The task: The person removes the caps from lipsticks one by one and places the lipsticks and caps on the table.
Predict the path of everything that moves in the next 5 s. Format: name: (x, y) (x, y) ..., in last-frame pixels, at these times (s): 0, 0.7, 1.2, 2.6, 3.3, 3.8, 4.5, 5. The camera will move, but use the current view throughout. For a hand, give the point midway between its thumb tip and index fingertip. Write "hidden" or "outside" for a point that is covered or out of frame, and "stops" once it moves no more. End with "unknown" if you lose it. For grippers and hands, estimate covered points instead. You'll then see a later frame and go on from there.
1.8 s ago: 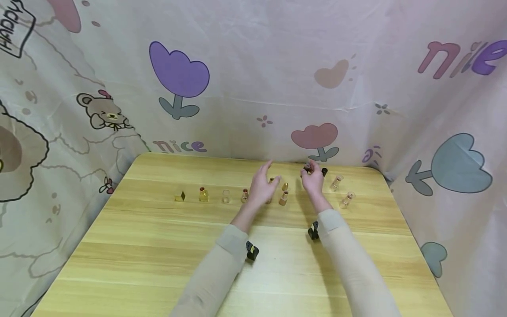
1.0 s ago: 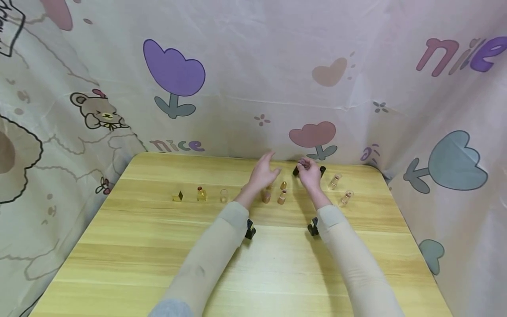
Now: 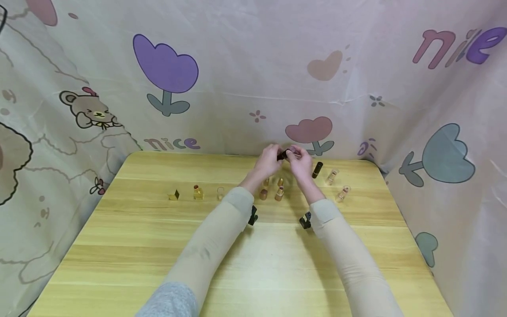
black lipstick with red tip: (281, 156) (279, 156) (274, 155) (235, 161) (221, 170) (220, 177) (221, 179) (220, 181)
smoky silver lipstick cap: (289, 152) (286, 153) (282, 152) (249, 161) (242, 175) (242, 179) stops
left hand: (277, 156) (275, 156) (271, 157) (232, 165) (216, 175) (212, 180) (214, 185) (218, 175)
right hand: (286, 148) (283, 148) (278, 148) (244, 157) (235, 177) (236, 182) (237, 182) (241, 175)

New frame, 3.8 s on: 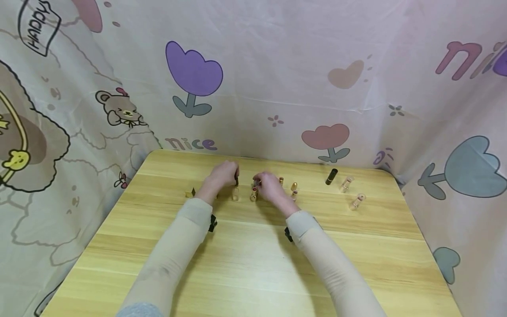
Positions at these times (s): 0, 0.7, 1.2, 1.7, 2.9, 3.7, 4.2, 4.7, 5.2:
black and gold lipstick: (329, 180) (329, 180) (329, 180) (329, 180) (329, 180) (326, 183) (323, 179) (318, 174) (316, 171)
left hand: (228, 180) (229, 185) (234, 176) (251, 163) (303, 171) (316, 173) stops
right hand: (251, 184) (252, 184) (256, 177) (278, 166) (334, 168) (329, 172) (327, 172) (328, 167) (328, 165)

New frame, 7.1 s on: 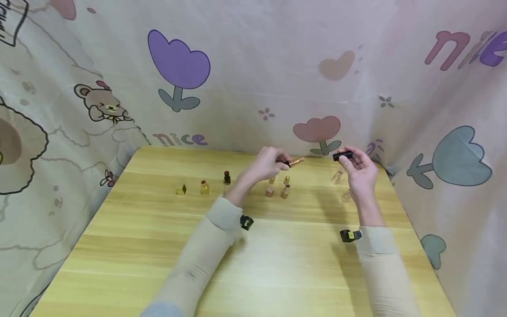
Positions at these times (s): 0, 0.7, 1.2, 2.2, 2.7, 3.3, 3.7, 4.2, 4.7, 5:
black and gold lipstick: (292, 163) (270, 182) (267, 199) (267, 205) stops
black lipstick cap: (342, 156) (305, 186) (294, 202) (289, 207) stops
left hand: (286, 167) (267, 188) (262, 206) (261, 210) (264, 207) (285, 189) (302, 186) (311, 183) (313, 179) (314, 175)
right hand: (337, 153) (299, 186) (286, 205) (281, 212) (282, 208) (310, 186) (338, 174) (343, 167) (340, 169) (336, 168)

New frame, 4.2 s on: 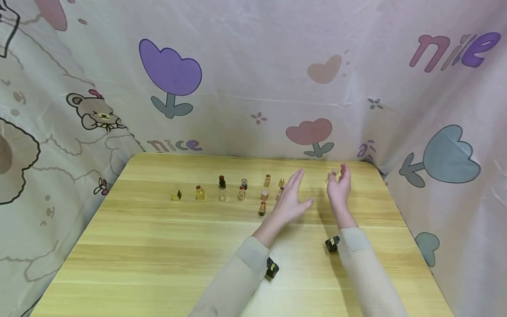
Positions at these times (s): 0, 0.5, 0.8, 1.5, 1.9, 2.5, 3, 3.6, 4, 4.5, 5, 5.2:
rose-gold lipstick: (330, 178) (332, 176) (331, 175) (312, 173) (309, 168) (311, 168) (303, 165) (271, 176) (250, 184) (227, 198) (219, 206) (218, 208)
clear lipstick cap: (334, 173) (335, 172) (334, 171) (319, 168) (317, 165) (318, 163) (336, 164) (311, 172) (286, 182) (255, 199) (240, 210) (239, 212)
left hand: (305, 184) (307, 181) (307, 177) (308, 169) (308, 168) (309, 172) (300, 169) (272, 177) (250, 188) (225, 202) (217, 212) (215, 215)
right hand: (337, 169) (333, 170) (330, 169) (321, 163) (319, 158) (323, 157) (339, 155) (309, 168) (283, 182) (246, 202) (231, 213) (232, 214)

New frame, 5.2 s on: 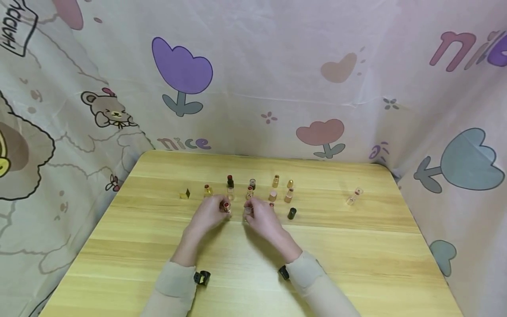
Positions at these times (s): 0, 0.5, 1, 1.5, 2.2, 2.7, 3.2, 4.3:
rose-gold lipstick: (353, 198) (353, 198) (353, 198) (353, 198) (353, 198) (353, 198) (352, 198) (331, 186)
clear lipstick cap: (357, 192) (357, 192) (357, 192) (357, 192) (357, 192) (357, 192) (358, 192) (340, 180)
left hand: (223, 214) (224, 215) (223, 210) (225, 191) (262, 191) (285, 188) (305, 185) (326, 178)
right hand: (240, 214) (240, 211) (237, 209) (262, 190) (335, 181) (359, 186) (358, 190) (338, 178)

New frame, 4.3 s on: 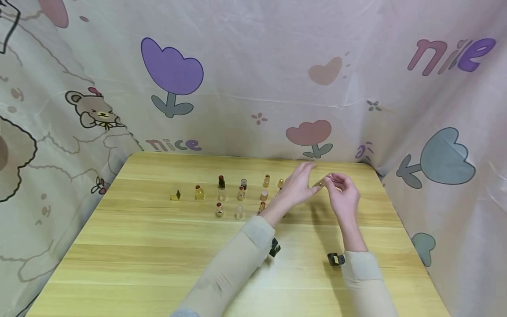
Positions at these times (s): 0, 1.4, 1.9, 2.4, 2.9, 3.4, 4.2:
rose-gold lipstick: (320, 184) (297, 178) (278, 176) (262, 189) (262, 215) (261, 225) (260, 230)
clear lipstick cap: (328, 178) (335, 172) (317, 182) (297, 198) (284, 222) (286, 229) (286, 231)
left hand: (315, 176) (296, 182) (276, 180) (261, 193) (261, 219) (258, 233) (258, 239)
right hand: (327, 177) (339, 166) (318, 177) (293, 198) (277, 225) (280, 235) (280, 235)

